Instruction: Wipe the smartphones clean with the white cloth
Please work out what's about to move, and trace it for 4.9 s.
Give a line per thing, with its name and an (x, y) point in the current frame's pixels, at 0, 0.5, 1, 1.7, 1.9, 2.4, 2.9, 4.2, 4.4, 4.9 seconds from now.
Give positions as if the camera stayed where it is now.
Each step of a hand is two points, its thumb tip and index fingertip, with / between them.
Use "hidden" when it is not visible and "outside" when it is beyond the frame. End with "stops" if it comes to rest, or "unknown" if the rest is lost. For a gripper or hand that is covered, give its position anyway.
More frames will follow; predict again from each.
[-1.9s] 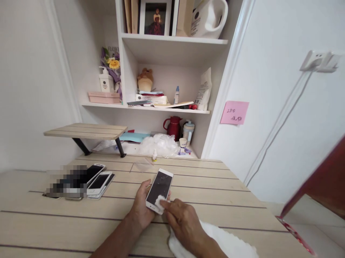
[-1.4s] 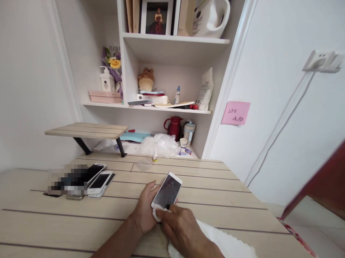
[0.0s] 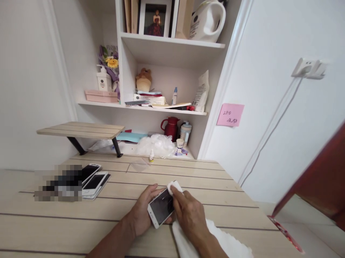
white and gold smartphone: (164, 205) (165, 205) (164, 206) (163, 203) (163, 203) (161, 196) (158, 193) (161, 193) (162, 196) (162, 199)
left hand: (159, 186)/(171, 191) (161, 187)/(172, 192) (162, 188)/(172, 194) (160, 187)/(168, 192) (160, 187)/(168, 192) (155, 184)/(162, 186) (155, 184)/(161, 188) (158, 185)/(160, 188) (159, 187)/(161, 190) (162, 190)/(163, 194)
right hand: (176, 201)/(169, 188) (177, 197)/(172, 185) (176, 198)/(170, 186) (174, 200)/(168, 189) (174, 198)/(169, 188) (166, 210)/(159, 199) (165, 213)/(156, 204) (171, 206)/(163, 198) (176, 200)/(169, 192) (184, 192)/(179, 183)

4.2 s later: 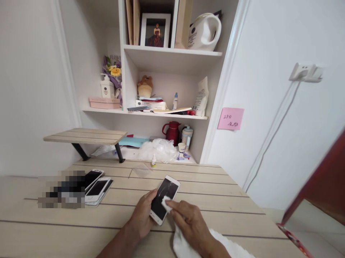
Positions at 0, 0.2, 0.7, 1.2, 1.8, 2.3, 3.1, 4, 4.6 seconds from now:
white and gold smartphone: (164, 199) (166, 203) (166, 205) (165, 203) (167, 204) (166, 199) (172, 205) (174, 201) (178, 202)
white cloth: (218, 242) (221, 242) (225, 242) (226, 243) (229, 245) (226, 246) (226, 248) (229, 248) (235, 251)
left hand: (161, 191)/(163, 194) (163, 193)/(165, 196) (165, 196)/(167, 201) (164, 194)/(166, 199) (165, 195)/(167, 199) (164, 193)/(170, 199) (168, 198)/(174, 205) (176, 213)/(176, 202) (176, 210)/(179, 200)
right hand: (175, 212)/(167, 205) (179, 206)/(172, 198) (188, 198)/(182, 188) (181, 208)/(173, 197) (182, 208)/(174, 197) (173, 219)/(164, 217) (179, 209)/(171, 198) (181, 209)/(173, 196) (193, 197)/(187, 186)

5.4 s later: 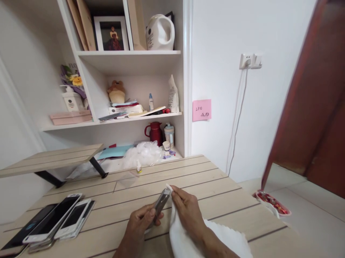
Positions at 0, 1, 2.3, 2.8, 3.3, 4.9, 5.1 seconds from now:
white and gold smartphone: (160, 206) (160, 207) (158, 212) (147, 207) (150, 209) (139, 213) (139, 213)
white cloth: (215, 236) (216, 236) (212, 237) (211, 238) (213, 238) (207, 243) (208, 243)
left hand: (155, 210)/(163, 209) (157, 209)/(163, 213) (152, 226)/(148, 209) (142, 200)/(151, 198) (145, 204)/(151, 200) (137, 196)/(139, 205) (138, 197)/(141, 204)
right hand: (174, 193)/(166, 188) (174, 193)/(167, 190) (170, 196)/(169, 206) (161, 223)/(164, 230) (164, 220)/(166, 226) (157, 225)/(148, 219) (158, 220)/(151, 219)

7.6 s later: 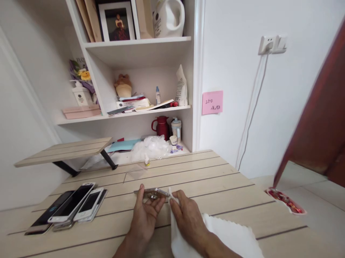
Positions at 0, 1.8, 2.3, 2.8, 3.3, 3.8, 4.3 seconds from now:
white and gold smartphone: (155, 193) hidden (160, 219) (157, 218) stops
right hand: (174, 200)/(171, 201) (172, 214)/(160, 204) (173, 219)/(161, 214) (169, 231)/(156, 227) (176, 212)/(163, 206) (170, 230)/(156, 227) (165, 245)/(150, 243)

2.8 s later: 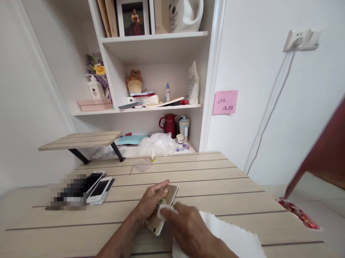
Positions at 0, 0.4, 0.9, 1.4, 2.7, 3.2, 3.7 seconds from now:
white cloth: (219, 234) (219, 234) (220, 233) (218, 235) (218, 237) (218, 235) (209, 233)
left hand: (169, 190)/(170, 182) (168, 190)/(171, 183) (168, 190)/(170, 183) (167, 191)/(169, 183) (170, 194)/(175, 188) (170, 194)/(175, 188) unknown
right hand: (173, 222)/(161, 216) (181, 206)/(168, 198) (174, 221)/(161, 216) (169, 234)/(155, 230) (172, 223)/(160, 212) stops

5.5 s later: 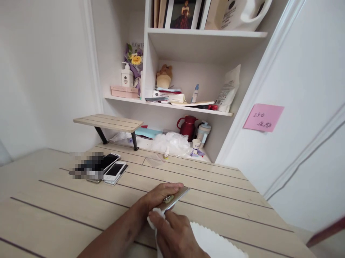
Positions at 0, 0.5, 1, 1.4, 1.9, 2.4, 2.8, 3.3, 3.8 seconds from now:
white and gold smartphone: (171, 201) (172, 202) (170, 203) (168, 204) (167, 202) (166, 203) (166, 205) (163, 203) (164, 202)
white cloth: (208, 242) (211, 245) (188, 239) (191, 237) (190, 236) (188, 242) (188, 245) (189, 242) (183, 242)
right hand: (164, 226)/(153, 213) (170, 222)/(158, 210) (188, 201)/(179, 190) (192, 198)/(182, 188) (191, 195)/(187, 190) (184, 206)/(175, 199) (181, 208)/(173, 203) (184, 203)/(176, 195) (177, 214)/(167, 207)

